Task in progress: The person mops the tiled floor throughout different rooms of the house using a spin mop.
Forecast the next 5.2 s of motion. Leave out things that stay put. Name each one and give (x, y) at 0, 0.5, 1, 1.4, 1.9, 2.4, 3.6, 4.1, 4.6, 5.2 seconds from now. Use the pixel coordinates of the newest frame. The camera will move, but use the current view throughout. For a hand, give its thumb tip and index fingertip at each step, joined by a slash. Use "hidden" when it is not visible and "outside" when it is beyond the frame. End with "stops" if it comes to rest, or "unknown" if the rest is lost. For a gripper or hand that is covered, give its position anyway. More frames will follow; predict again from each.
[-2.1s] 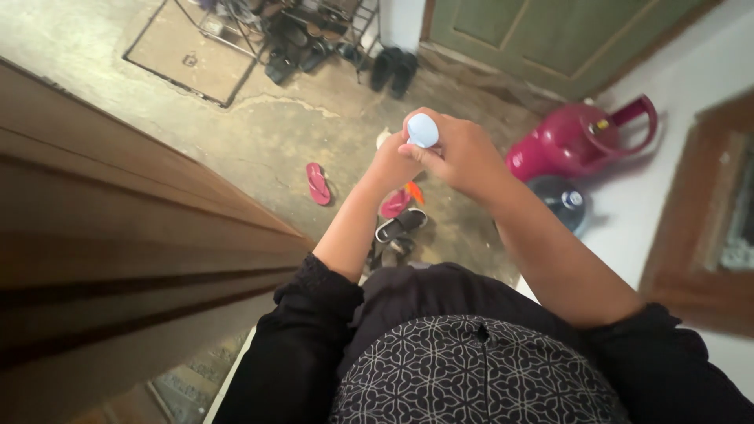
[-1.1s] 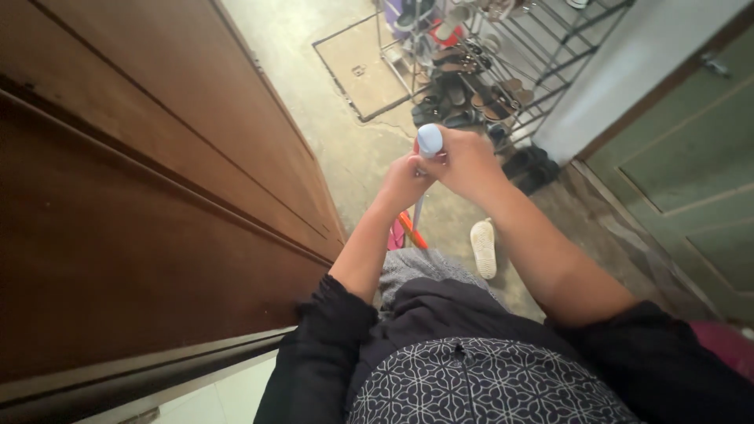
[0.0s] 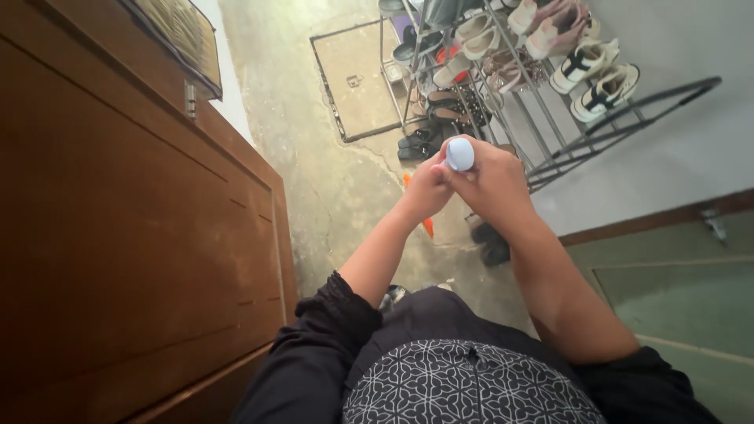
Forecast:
orange broom with pale blue handle: (445, 171) (414, 114) (309, 4) outside outside outside outside outside outside outside
left hand: (462, 173)/(469, 144) (425, 123)/(429, 90) (333, 21)/(337, 15) outside outside outside outside outside outside outside
right hand: (437, 170)/(447, 149) (403, 110)/(410, 95) outside outside outside outside outside outside outside outside

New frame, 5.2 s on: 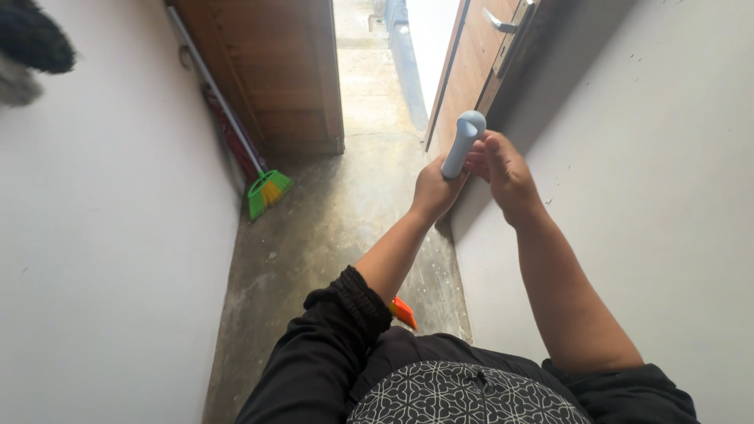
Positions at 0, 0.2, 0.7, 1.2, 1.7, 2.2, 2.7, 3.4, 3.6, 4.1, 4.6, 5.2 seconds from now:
orange broom with pale blue handle: (448, 183) (445, 176) (448, 92) (426, 50) (368, 79) (343, 58) (351, 10) (357, 13) (356, 11) (351, 9) (348, 25) (346, 50)
wooden door with metal lever handle: (474, 82) (474, 82) (507, 29) (486, 7) (411, 1) outside outside outside outside outside outside outside
left hand: (470, 167)/(467, 160) (482, 124)/(478, 114) (480, 43)/(480, 40) (441, 36)/(441, 31) (379, 43)/(380, 39) (352, 41)/(353, 38) outside outside outside outside (352, 11)/(349, 10) (354, 65)/(350, 65)
right hand: (495, 141)/(469, 136) (512, 94)/(505, 91) (528, 24)/(553, 27) (486, 35)/(525, 24) (411, 25)/outside outside outside outside outside outside outside (344, 26)/(345, 26)

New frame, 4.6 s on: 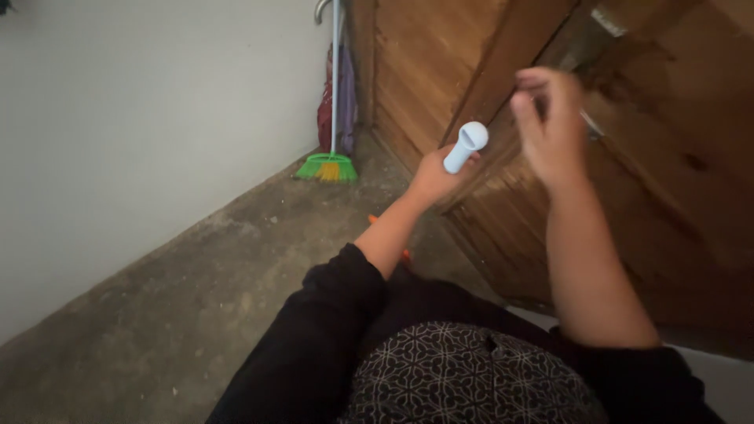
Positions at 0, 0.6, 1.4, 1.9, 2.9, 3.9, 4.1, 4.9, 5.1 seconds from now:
orange broom with pale blue handle: (447, 173) (426, 187) (335, 197) (265, 189) (184, 203) (18, 338) outside outside outside
left hand: (471, 162)/(474, 155) (442, 195)/(443, 188) (373, 201)/(366, 205) (319, 184)/(313, 194) (233, 195)/(235, 193) (53, 288)/(72, 296) (9, 343)/(14, 354) outside outside
right hand: (515, 95)/(524, 78) (415, 183)/(420, 181) (358, 217)/(356, 214) (292, 199)/(293, 196) (161, 191)/(165, 187) outside outside outside outside

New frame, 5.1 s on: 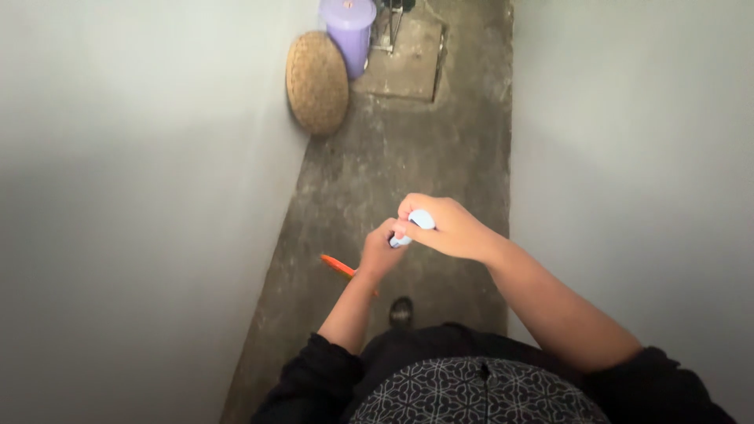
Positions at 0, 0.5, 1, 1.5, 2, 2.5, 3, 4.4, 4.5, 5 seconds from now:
orange broom with pale blue handle: (392, 241) (441, 89) outside outside outside outside outside outside outside outside
left hand: (409, 239)/(403, 230) (456, 112)/(450, 101) (488, 5)/(481, 3) outside outside outside outside outside outside outside
right hand: (400, 228)/(407, 223) (445, 58)/(448, 62) outside outside outside outside outside outside outside outside

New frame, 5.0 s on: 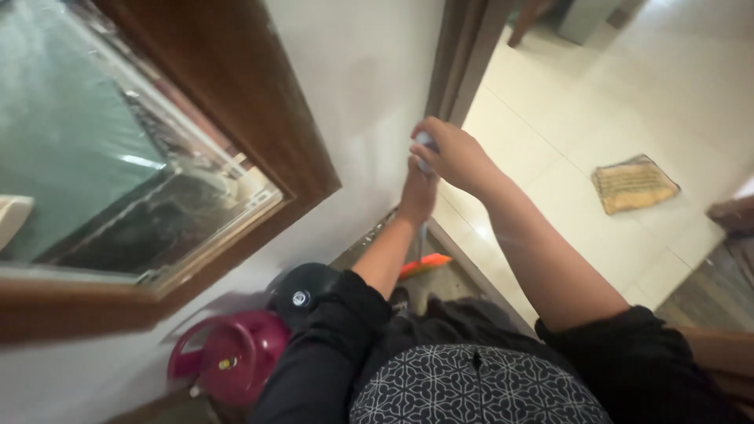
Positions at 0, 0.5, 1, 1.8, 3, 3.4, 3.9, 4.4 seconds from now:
orange broom with pale blue handle: (422, 200) (393, 159) (395, 186) stops
left hand: (439, 165)/(428, 154) (405, 130)/(398, 130) (437, 120)/(424, 128) (675, 62)/(668, 63) outside outside outside outside
right hand: (414, 148)/(418, 136) (408, 130)/(416, 88) (453, 112)/(452, 78) (709, 46)/(718, 27) outside outside outside outside

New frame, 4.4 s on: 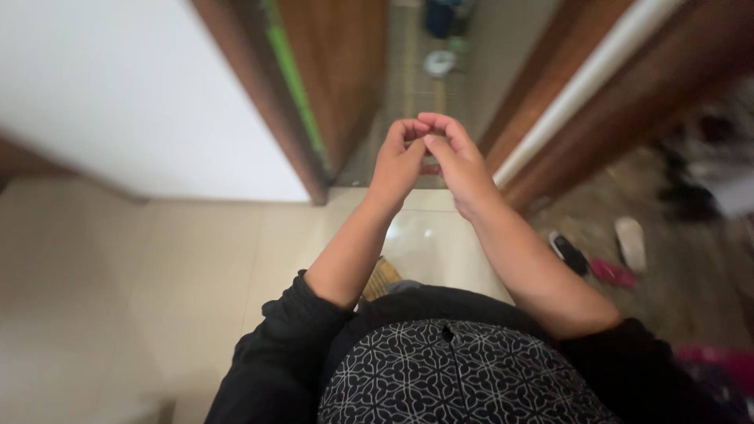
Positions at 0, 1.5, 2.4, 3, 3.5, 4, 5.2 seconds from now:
left hand: (425, 138)/(425, 128) (205, 186)/(217, 183) outside outside outside outside (500, 162)/(490, 217)
right hand: (429, 139)/(421, 119) (186, 186)/(214, 166) outside outside outside outside (496, 212)/(518, 207)

